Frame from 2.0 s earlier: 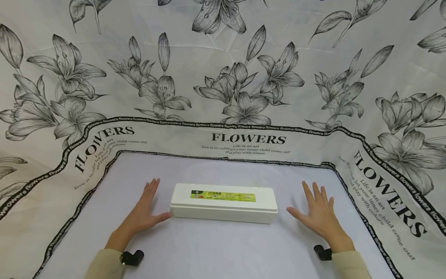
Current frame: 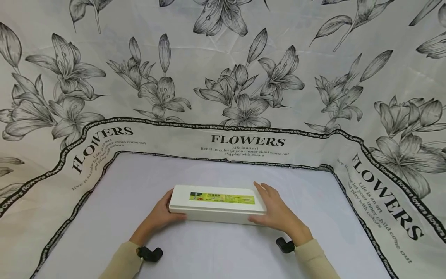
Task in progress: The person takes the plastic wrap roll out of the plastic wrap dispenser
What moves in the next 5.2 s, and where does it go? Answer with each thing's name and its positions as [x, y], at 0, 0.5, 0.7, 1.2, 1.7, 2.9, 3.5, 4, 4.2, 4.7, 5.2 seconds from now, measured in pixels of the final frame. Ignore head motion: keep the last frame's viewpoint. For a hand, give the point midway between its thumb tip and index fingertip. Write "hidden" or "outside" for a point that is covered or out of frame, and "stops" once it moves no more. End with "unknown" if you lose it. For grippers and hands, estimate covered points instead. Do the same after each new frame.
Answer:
white dispenser lid with green label: [222, 199] [222, 200] [222, 199] [222, 199] [222, 199] [222, 197] [223, 197] [228, 190] [234, 189] [251, 187] [276, 187]
right hand: [257, 199] [262, 201] [261, 202] [260, 201] [260, 202] [259, 201] [261, 202] [265, 199] [270, 199] [288, 200] [310, 203]

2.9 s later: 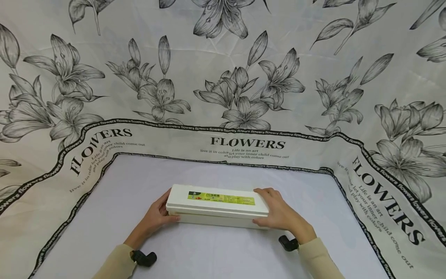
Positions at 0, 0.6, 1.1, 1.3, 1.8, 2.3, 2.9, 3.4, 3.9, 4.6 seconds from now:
white dispenser lid with green label: [221, 200] [222, 199] [227, 193] [233, 191] [251, 189] [276, 190] [295, 191] [303, 192] [309, 193] [315, 197]
right hand: [259, 204] [260, 205] [265, 202] [270, 202] [288, 203] [310, 207] [329, 210] [337, 212] [343, 213] [349, 217]

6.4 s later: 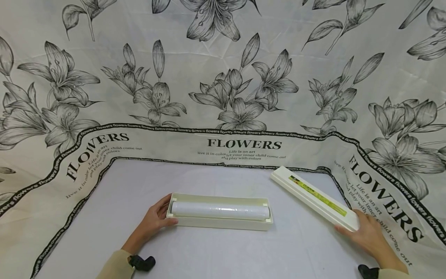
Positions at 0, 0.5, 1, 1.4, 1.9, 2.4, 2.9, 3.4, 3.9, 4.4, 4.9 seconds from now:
right hand: [351, 216] [351, 216] [350, 218] [350, 219] [349, 219] [346, 215] [335, 212] [319, 210] [303, 209] [290, 206] [275, 205]

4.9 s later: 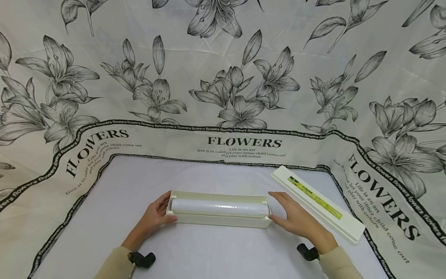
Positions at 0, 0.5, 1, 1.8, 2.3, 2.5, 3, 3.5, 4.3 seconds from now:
right hand: [275, 203] [266, 204] [264, 206] [260, 208] [258, 208] stops

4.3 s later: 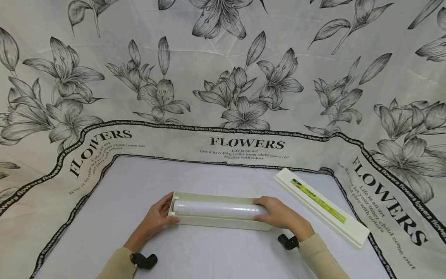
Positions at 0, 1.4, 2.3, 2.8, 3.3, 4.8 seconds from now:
plastic wrap roll: [222, 209] [223, 208] [233, 199] [244, 194] [262, 192] [287, 198]
right hand: [259, 210] [260, 208] [269, 206] [279, 204] [294, 204] [317, 215]

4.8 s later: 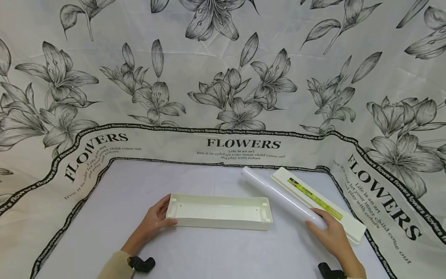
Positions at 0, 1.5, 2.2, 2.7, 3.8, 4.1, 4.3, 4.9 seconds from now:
plastic wrap roll: [284, 197] [302, 210] stops
right hand: [314, 214] [334, 228] [330, 229] stops

